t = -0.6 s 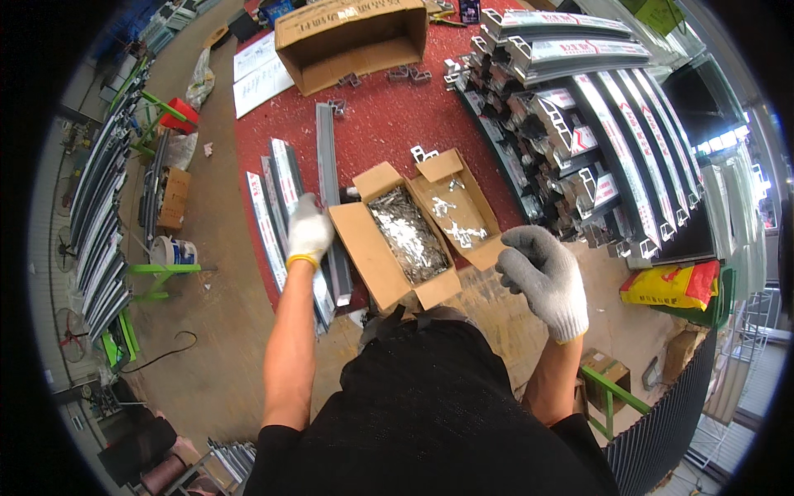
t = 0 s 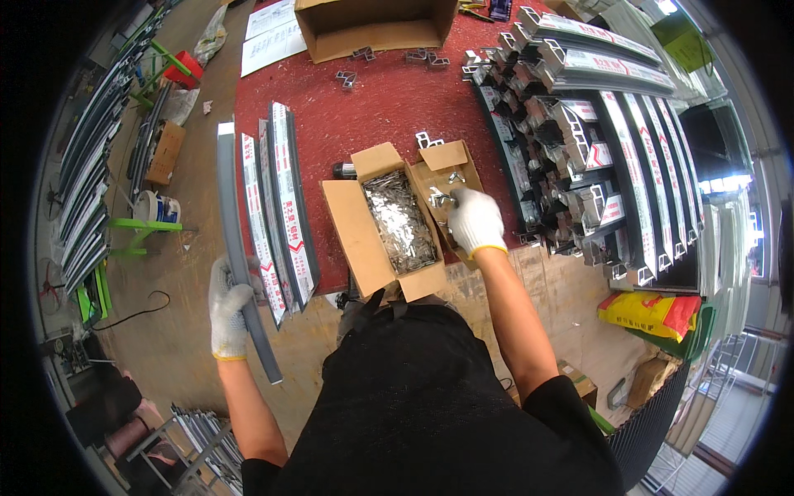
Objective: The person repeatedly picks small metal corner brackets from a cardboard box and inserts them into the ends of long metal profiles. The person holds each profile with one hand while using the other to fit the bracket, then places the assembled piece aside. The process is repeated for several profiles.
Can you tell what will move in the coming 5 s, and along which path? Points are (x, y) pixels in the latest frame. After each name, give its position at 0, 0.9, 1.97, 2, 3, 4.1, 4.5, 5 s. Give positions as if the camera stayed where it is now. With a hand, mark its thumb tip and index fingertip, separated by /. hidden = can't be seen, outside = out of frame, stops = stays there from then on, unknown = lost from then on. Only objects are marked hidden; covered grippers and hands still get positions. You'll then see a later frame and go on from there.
long gray metal profile with printed film: (238, 260) (315, 252) (346, 258) (347, 258) (336, 260) (272, 274) (270, 309) (291, 264)
aluminum corner bracket: (346, 79) (346, 79) (346, 79) (346, 79) (346, 79) (346, 79) (339, 81) (356, 106)
small silver metal clip: hidden (445, 204) (397, 186) (398, 186) (375, 200) hidden hidden hidden
left hand: (246, 289)/(241, 250) (321, 311)/(296, 276) (343, 326)/(314, 287) (342, 326)/(314, 287) (331, 328)/(309, 296) (280, 330)/(271, 302) (273, 349)/(284, 337) (282, 311)/(300, 303)
right hand: (450, 204)/(455, 197) (455, 213)/(451, 204) (409, 189)/(409, 173) (409, 190)/(409, 173) (393, 201)/(383, 190) (352, 90)/(367, 88) (346, 86)/(352, 78) (374, 128)/(378, 86)

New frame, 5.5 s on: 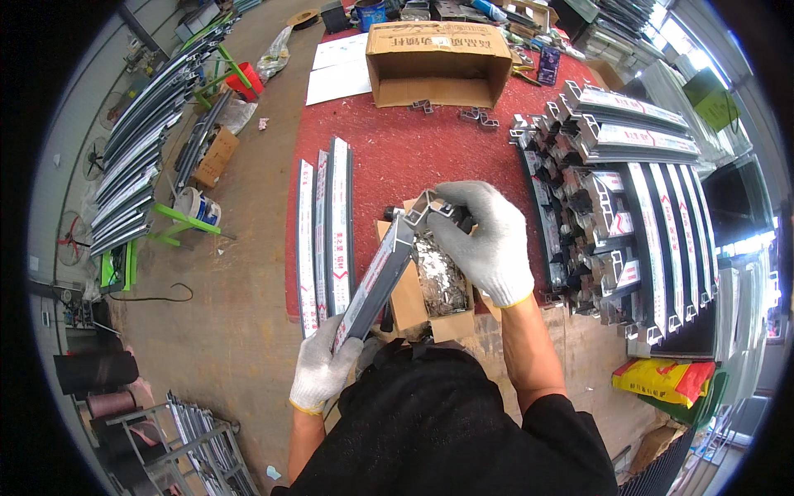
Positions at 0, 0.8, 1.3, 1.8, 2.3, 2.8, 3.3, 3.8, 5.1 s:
long gray metal profile with printed film: (370, 293) (375, 297) (374, 293) (332, 307) (341, 311) (360, 306) (376, 309) (381, 314) (294, 256)
aluminum corner bracket: (427, 206) (429, 236) (422, 235) (350, 235) (355, 243) (393, 246) (425, 264) (435, 273) (329, 165)
thin shiny metal corner plate: hidden hidden hidden hidden hidden (433, 261) (448, 249) (442, 238) hidden
left hand: (354, 341)/(346, 322) (359, 339)/(352, 329) (359, 335)/(349, 326) (334, 339)/(324, 327) (343, 346)/(331, 332) (357, 347)/(344, 329) (370, 355)/(351, 326) (373, 360)/(350, 327) (305, 294)/(291, 279)
right hand: (439, 220)/(443, 191) (429, 226)/(428, 213) (430, 218)/(423, 215) (440, 272)/(444, 269) (433, 273)/(440, 268) (449, 273)/(439, 261) (460, 253)/(459, 246) (454, 242)/(454, 238) (456, 277)/(456, 261)

